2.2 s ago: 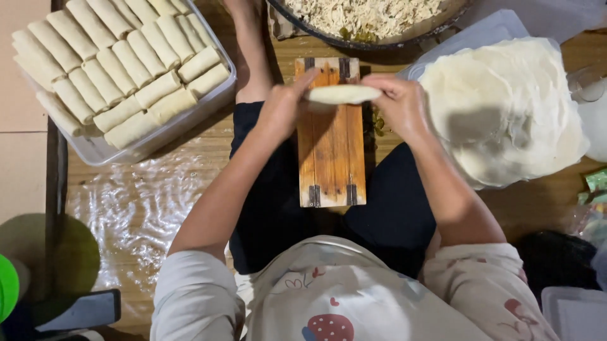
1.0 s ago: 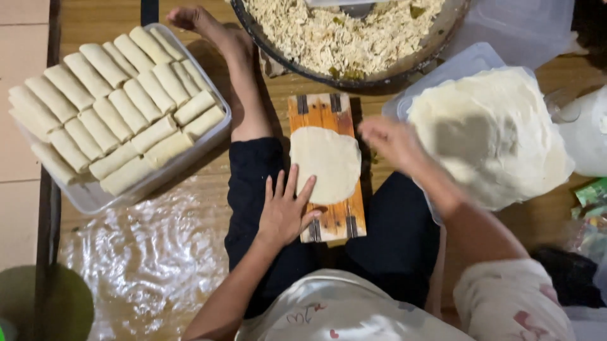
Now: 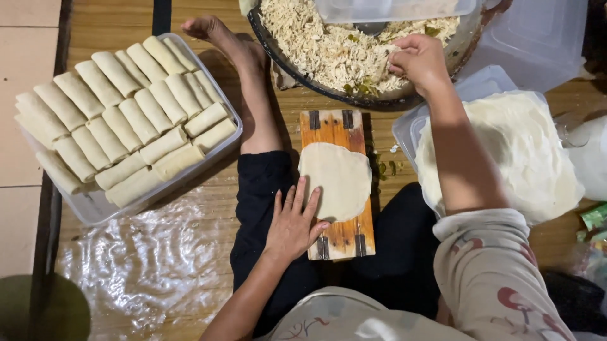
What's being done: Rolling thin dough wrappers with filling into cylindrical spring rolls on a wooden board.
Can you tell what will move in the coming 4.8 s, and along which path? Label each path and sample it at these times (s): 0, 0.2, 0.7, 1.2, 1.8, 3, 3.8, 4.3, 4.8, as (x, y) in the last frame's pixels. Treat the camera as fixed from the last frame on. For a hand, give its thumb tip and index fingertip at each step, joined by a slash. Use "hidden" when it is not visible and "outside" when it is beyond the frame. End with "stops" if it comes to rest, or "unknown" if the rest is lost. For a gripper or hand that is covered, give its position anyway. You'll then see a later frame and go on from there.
pinch of shredded filling: (391, 61) (396, 67) (379, 71) (361, 106) (334, 204) (333, 199) (333, 201) (331, 205) (334, 206)
left hand: (329, 222)/(317, 188) (330, 222)/(315, 188) (330, 220)/(315, 190) (326, 216)/(312, 186) (329, 213)/(326, 198) (327, 205)/(325, 202) (330, 204)/(329, 204) (327, 204)/(326, 193) (326, 206)/(329, 197)
right hand: (394, 56)/(394, 46) (398, 66)/(399, 53) (388, 65)/(379, 56) (370, 100)/(369, 93) (332, 211)/(331, 198) (345, 194)/(342, 192) (336, 202)/(334, 198) (337, 204)/(341, 203) (343, 202)/(336, 200)

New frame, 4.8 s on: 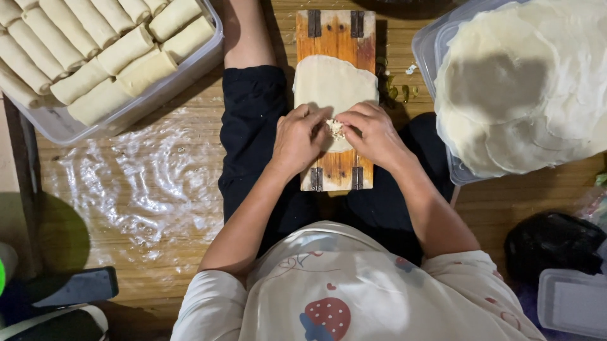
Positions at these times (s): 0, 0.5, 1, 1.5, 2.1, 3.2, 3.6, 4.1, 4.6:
thin dough wrapper: (335, 99) (335, 99) (335, 99) (336, 98) (334, 94) (335, 91) (336, 91) (334, 92) (315, 89)
left hand: (327, 130)/(332, 119) (322, 131)/(319, 126) (305, 135)/(308, 120) (312, 146)/(308, 137) (324, 141)/(315, 138) (335, 146)/(347, 119) (351, 151)/(349, 118) (352, 141)/(354, 121) (332, 142)/(347, 112)
right hand: (347, 125)/(339, 123) (335, 125)/(337, 129) (346, 141)/(347, 113) (336, 142)/(337, 111) (341, 142)/(343, 138) (348, 119)/(349, 109) (358, 114)/(352, 107) (359, 161)/(374, 136) (333, 163)/(357, 137)

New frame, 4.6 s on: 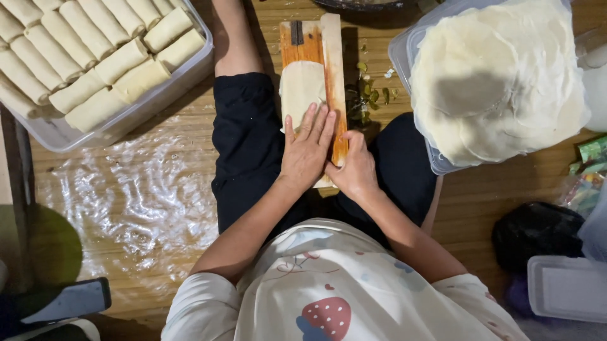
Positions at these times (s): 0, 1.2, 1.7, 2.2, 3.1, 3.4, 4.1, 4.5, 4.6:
thin dough wrapper: (303, 93) (299, 91) (303, 98) (304, 97) (318, 96) (316, 94) (317, 87) (326, 66) (326, 60)
left hand: (322, 142)/(334, 112) (289, 122)/(284, 124) (307, 129)/(307, 121) (318, 131)/(309, 118) (315, 136)/(314, 128) (317, 129)/(317, 121) (311, 111)/(313, 105) (318, 102)/(311, 80) (310, 94)/(305, 78)
right hand: (324, 162)/(346, 137) (296, 128)/(295, 125) (301, 91)/(305, 70) (304, 93)/(310, 68) (331, 142)/(333, 122) (330, 135)/(331, 125) (336, 107)/(334, 105) (385, 10)/(380, 8) outside

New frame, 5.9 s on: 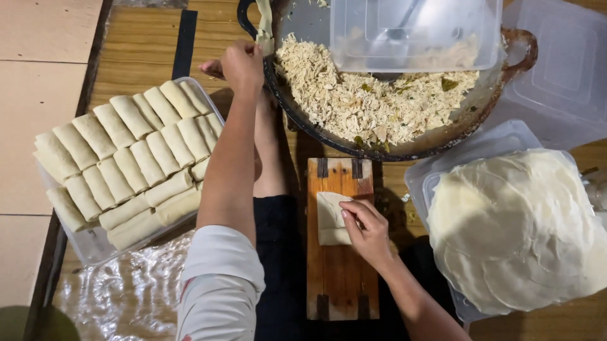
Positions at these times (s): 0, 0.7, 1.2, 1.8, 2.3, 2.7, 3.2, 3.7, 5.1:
thin dough wrapper: (334, 219) (336, 256) stops
strip of dough wrapper: (265, 26) (330, 175) (332, 269) (319, 264) (321, 263) (317, 264) (294, 254) (296, 245) (342, 222)
small scrap of dough wrapper: hidden hidden hidden hidden hidden hidden (377, 220) (382, 148) (386, 153)
left hand: (259, 49)/(255, 48) (335, 213)/(337, 214) (300, 249)/(327, 274) (325, 281)/(323, 261) (310, 261)/(312, 259) (315, 261)/(311, 256) (294, 257)/(292, 254) (295, 259)/(296, 244) (334, 220)/(335, 217)
right hand: (344, 213)/(342, 204) (351, 202)/(336, 208) (336, 267)/(327, 277) (330, 280)/(328, 259) (336, 272)/(333, 268) (329, 285)/(330, 279) (373, 227)/(376, 220) (376, 165)/(375, 158) (351, 221)/(355, 212)

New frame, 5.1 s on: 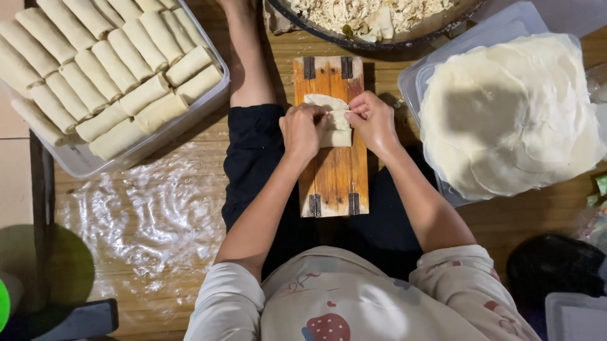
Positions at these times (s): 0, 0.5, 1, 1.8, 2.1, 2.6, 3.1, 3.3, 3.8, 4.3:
thin dough wrapper: (330, 123) (330, 123) (327, 118) (331, 108) (327, 100) (327, 95) (327, 131) (319, 126) (318, 166) (316, 167)
left hand: (326, 116)/(327, 113) (317, 118)/(318, 115) (315, 136)/(313, 129) (322, 119)/(316, 105) (317, 91)/(315, 83) (320, 109)/(317, 90) (319, 137)/(316, 100) (320, 141)/(322, 107) (310, 159)/(311, 154) (310, 182)/(310, 133)
right hand: (345, 119)/(348, 109) (350, 119)/(352, 108) (346, 132)/(346, 125) (342, 120)/(344, 105) (336, 97)/(334, 89) (333, 108)/(336, 95) (330, 137)/(337, 109) (327, 147)/(329, 114) (329, 169)/(330, 160) (314, 180)/(319, 142)

